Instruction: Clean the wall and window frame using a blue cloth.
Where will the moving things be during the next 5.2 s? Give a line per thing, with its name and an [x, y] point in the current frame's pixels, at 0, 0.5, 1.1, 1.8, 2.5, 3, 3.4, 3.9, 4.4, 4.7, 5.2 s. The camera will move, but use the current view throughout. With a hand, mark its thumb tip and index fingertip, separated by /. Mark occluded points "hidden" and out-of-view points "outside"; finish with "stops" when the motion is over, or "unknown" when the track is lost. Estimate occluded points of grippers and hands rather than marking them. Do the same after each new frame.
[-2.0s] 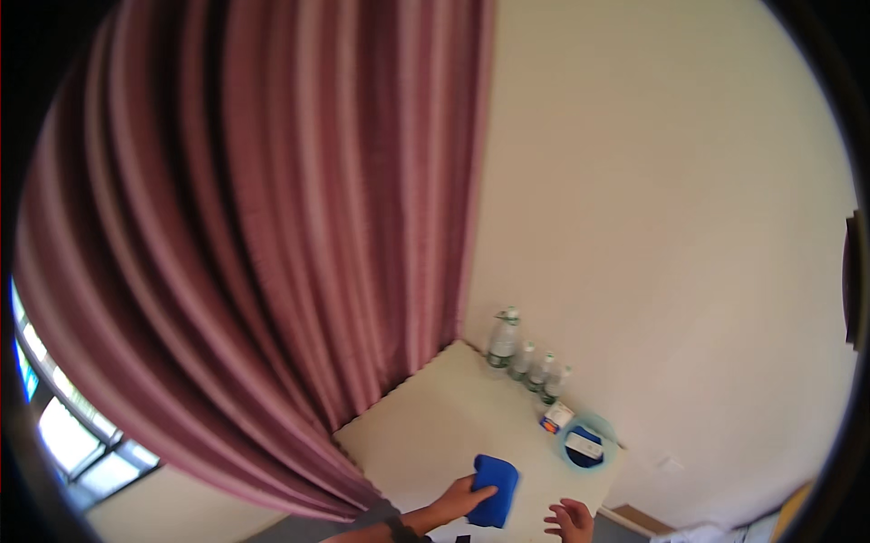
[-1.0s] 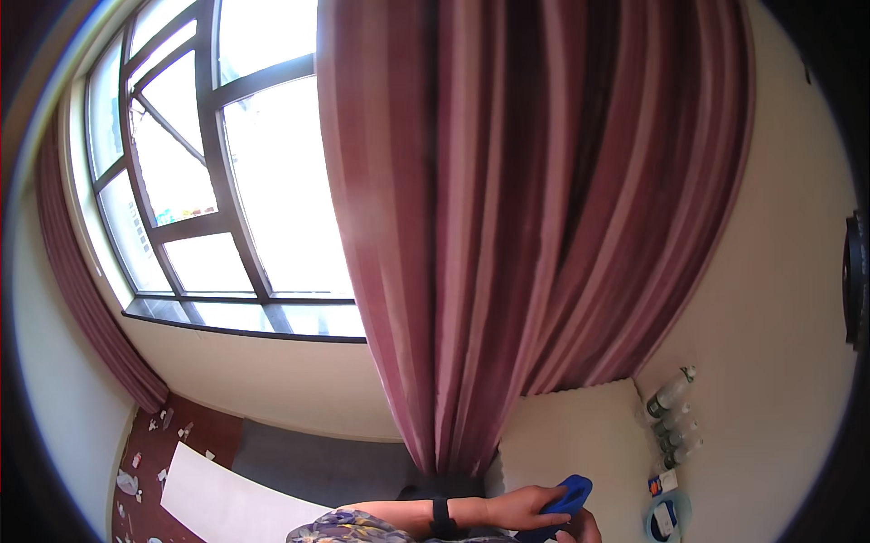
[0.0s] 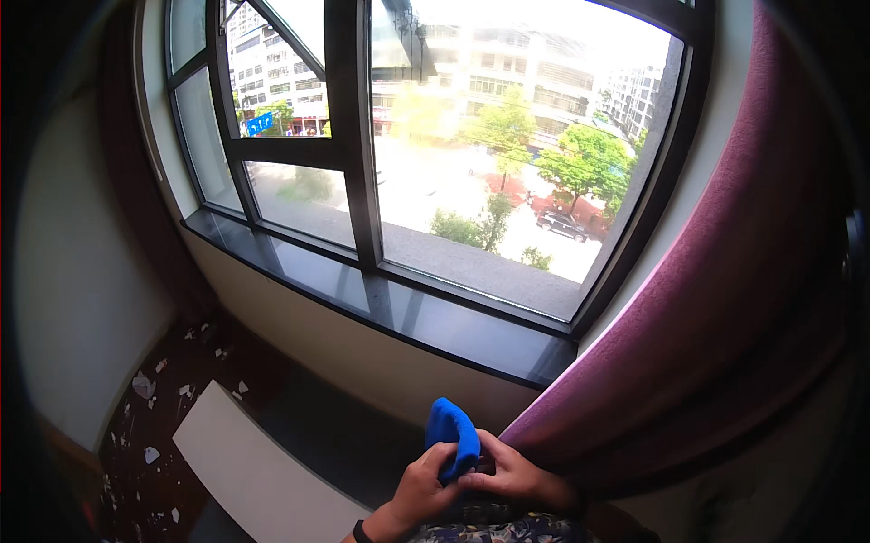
blue cloth: [453, 437] [494, 429] [595, 384] [741, 143] [750, 60] [715, 185] [612, 359] [567, 398] [677, 49] [729, 84] [635, 294]
left hand: [471, 474]/[462, 451] [515, 469]/[509, 437] [367, 322]/[370, 314] [379, 298]/[380, 295] [368, 298]/[369, 294] [356, 290]/[359, 287] [349, 288]/[349, 289] [352, 287]/[352, 287] [358, 289]/[357, 289] stops
right hand: [460, 479]/[457, 436] [498, 454]/[495, 422] [609, 391]/[628, 382] [758, 122]/[751, 121] [751, 95]/[743, 32] [695, 210]/[718, 161] [589, 371]/[623, 347] [561, 415]/[580, 390] [675, 86]/[648, 39] [699, 100]/[702, 69] [604, 305]/[618, 280]

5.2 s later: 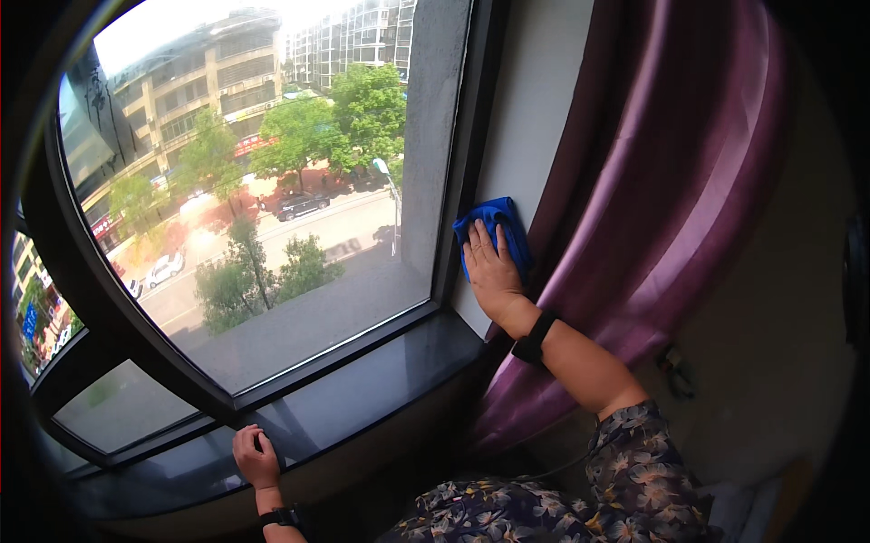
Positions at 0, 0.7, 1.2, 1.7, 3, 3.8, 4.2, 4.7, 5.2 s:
blue cloth: [492, 238] [462, 329] [521, 75] outside [180, 374] [248, 416] [304, 387] [431, 326] outside
left hand: [260, 436]/[259, 435] [258, 440]/[257, 438] [260, 436]/[258, 433] [262, 435]/[260, 435] [248, 445]/[248, 445] [243, 451]/[244, 449] [241, 447]/[244, 447] stops
right hand: [473, 265]/[468, 237] [451, 348]/[449, 324] [537, 84]/[550, 63] outside [187, 401]/[162, 394] [243, 431]/[225, 420] [301, 403]/[280, 395] [426, 331]/[414, 318] [478, 17]/outside

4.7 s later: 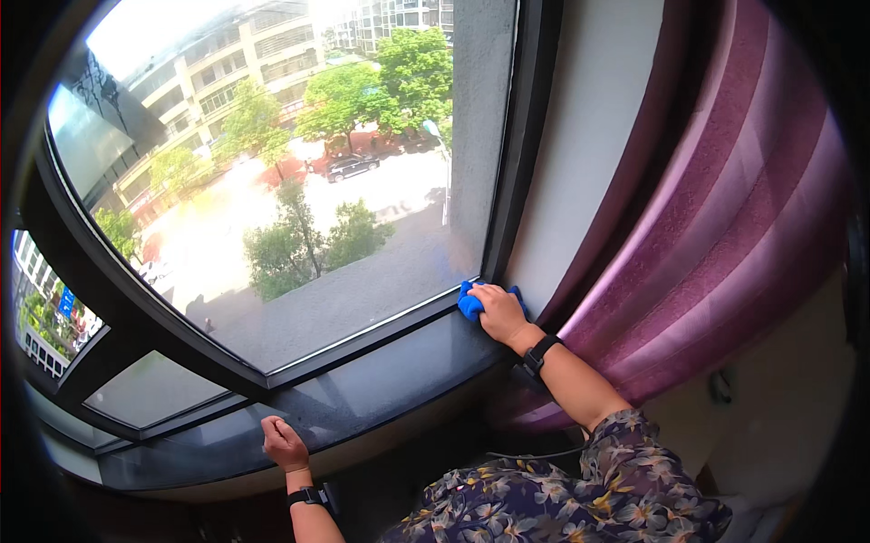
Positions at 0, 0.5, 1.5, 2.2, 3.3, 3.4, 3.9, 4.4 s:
blue cloth: [487, 301] outside [497, 272] [438, 357] [311, 466] [286, 452] [334, 323] outside
left hand: [277, 421]/[279, 421] [279, 419]/[281, 420] [280, 421]/[280, 419] [290, 409]/[291, 410] [286, 466]/[285, 453] [272, 455]/[269, 443] [291, 397]/[260, 349] [147, 307]/[112, 276]
right hand: [482, 307]/[470, 292] outside [489, 284]/[484, 256] [447, 342]/[430, 332] [318, 438]/[303, 425] [314, 424]/[300, 391] [356, 324]/[345, 306] outside

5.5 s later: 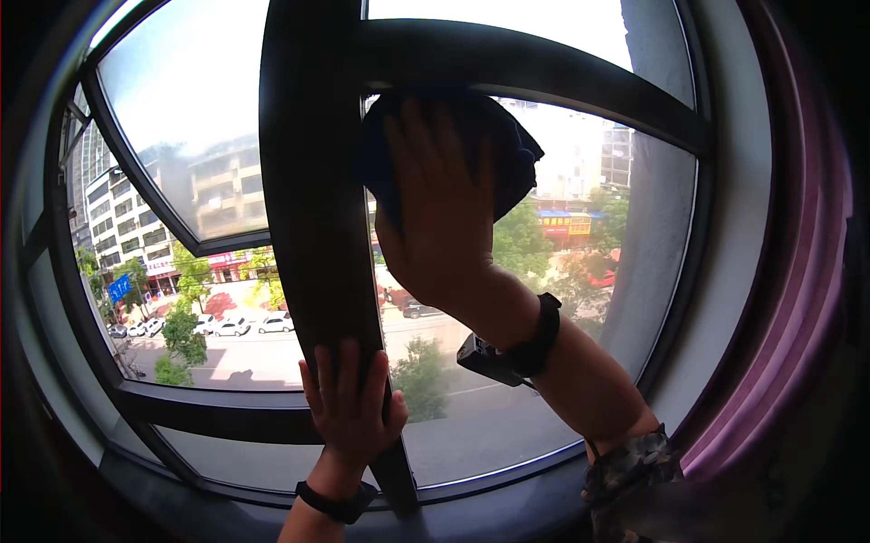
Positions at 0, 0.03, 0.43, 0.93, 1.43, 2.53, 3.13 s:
blue cloth: [449, 157] [448, 159] [425, 293] [435, 265] [664, 220] [488, 407] [680, 260]
left hand: [392, 395]/[373, 355] [393, 394]/[372, 354] [372, 394]/[358, 355] [344, 395]/[329, 354] unknown
right hand: [390, 211]/[395, 122] [389, 213]/[392, 123] [406, 348]/[373, 303] [379, 325]/[376, 257] [639, 240]/[667, 209] [488, 440]/[465, 429] [654, 285]/[680, 248]

